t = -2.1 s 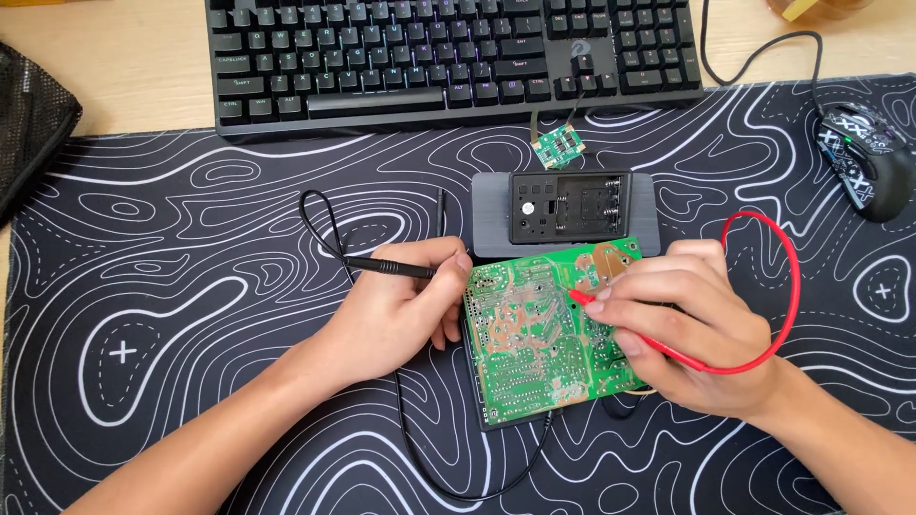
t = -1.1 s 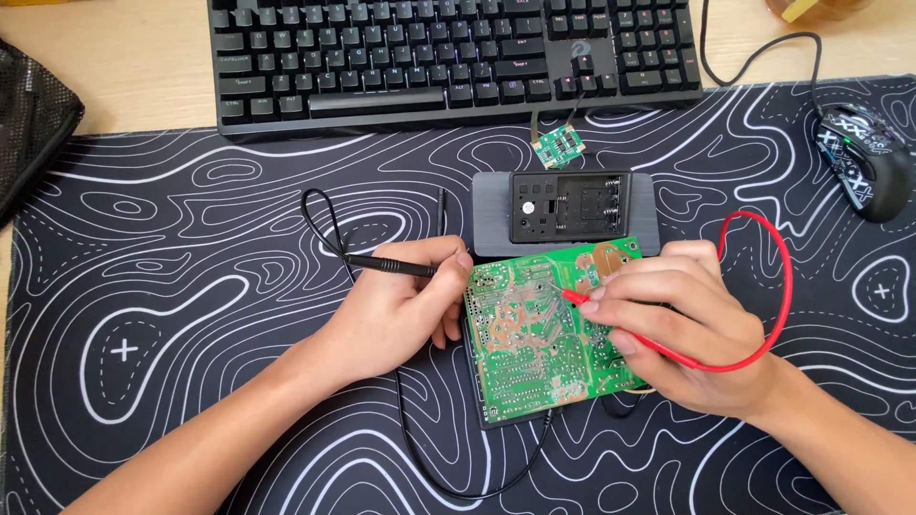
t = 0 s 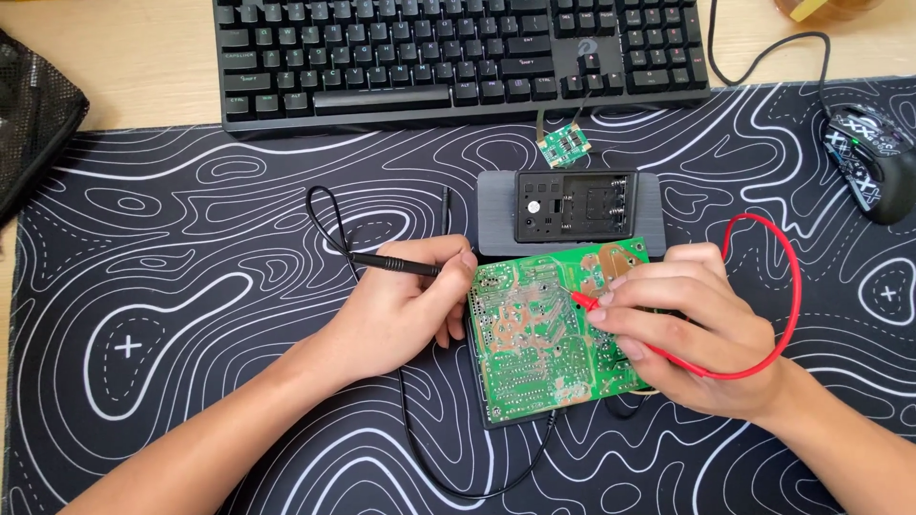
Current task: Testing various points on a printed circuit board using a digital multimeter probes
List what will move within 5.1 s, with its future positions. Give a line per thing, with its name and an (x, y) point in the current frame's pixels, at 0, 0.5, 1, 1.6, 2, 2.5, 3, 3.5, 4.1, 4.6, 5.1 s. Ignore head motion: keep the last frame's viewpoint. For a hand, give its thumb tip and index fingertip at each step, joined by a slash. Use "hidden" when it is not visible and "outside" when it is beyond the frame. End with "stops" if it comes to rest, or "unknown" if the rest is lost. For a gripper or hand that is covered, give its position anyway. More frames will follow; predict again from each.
right hand: (623, 331)/(599, 322) (613, 338)/(585, 321) (616, 333)/(588, 313) (617, 335)/(589, 317) (615, 334)/(588, 311) (616, 332)/(588, 306) (615, 334)/(586, 306) (612, 331)/(584, 304) (614, 332)/(586, 307) (615, 330)/(589, 310) (618, 333)/(591, 314)

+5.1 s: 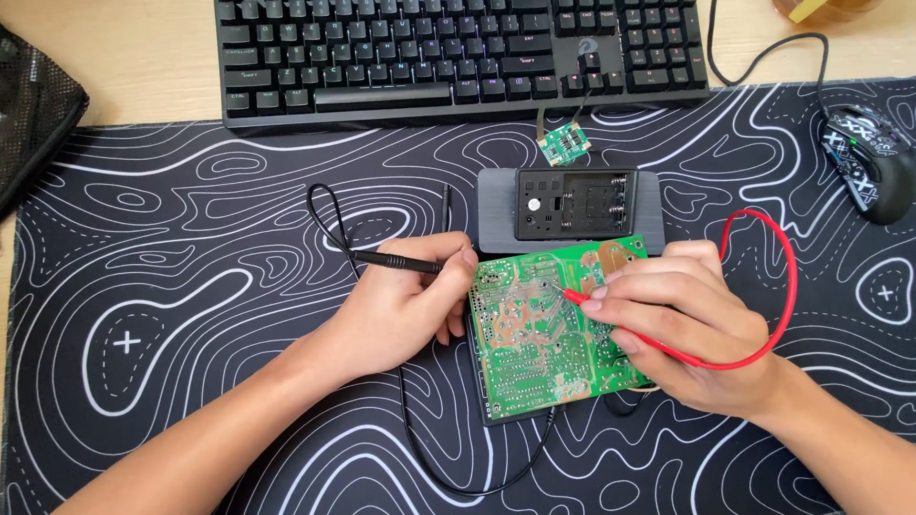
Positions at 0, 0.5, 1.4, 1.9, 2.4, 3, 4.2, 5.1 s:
red multimeter probe: (633, 329) (633, 329) (630, 339) (631, 334) (635, 326) (646, 318) (670, 341) (660, 359)
right hand: (618, 330)/(591, 311) (617, 329)/(592, 309) (616, 337)/(588, 321) (616, 330)/(589, 313) (621, 323)/(595, 307) (629, 313)/(604, 302) (650, 340)/(619, 329) (645, 360)/(608, 345)

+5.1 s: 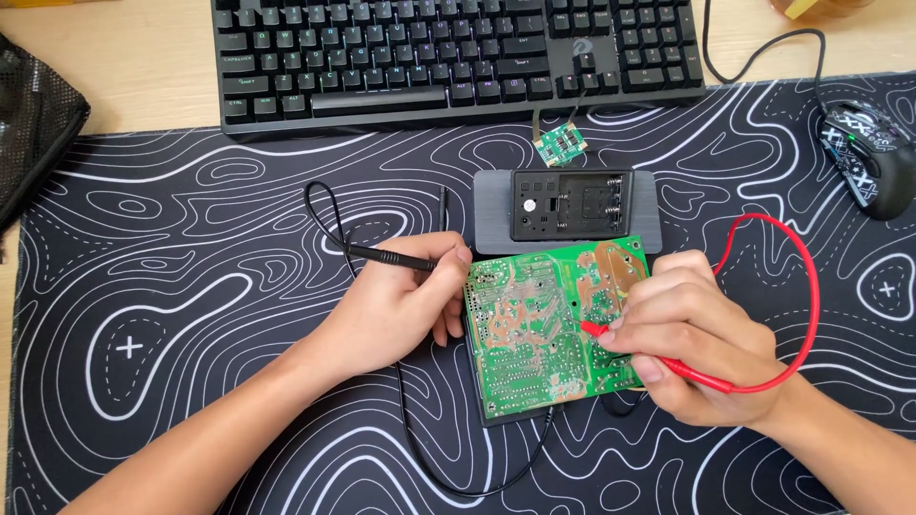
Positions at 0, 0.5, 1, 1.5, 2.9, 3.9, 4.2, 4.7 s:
red multimeter probe: (657, 358) (650, 365) (660, 359) (630, 370) (619, 329) (625, 301) (629, 304) (632, 310)
black multimeter probe: (404, 260) (404, 257) (428, 228) (423, 222) (431, 211) (445, 208) stops
left hand: (468, 253)/(455, 300) (472, 250)/(457, 299) (503, 331)/(403, 369) (484, 260)/(451, 340) (477, 263)/(443, 309) (482, 265)/(434, 313) stops
right hand: (641, 359)/(605, 345) (634, 369)/(599, 353) (641, 369)/(616, 354) (610, 386)/(589, 367) (611, 342)/(585, 307) (609, 298)/(588, 298) (610, 300)/(589, 301) (611, 305)/(591, 307)

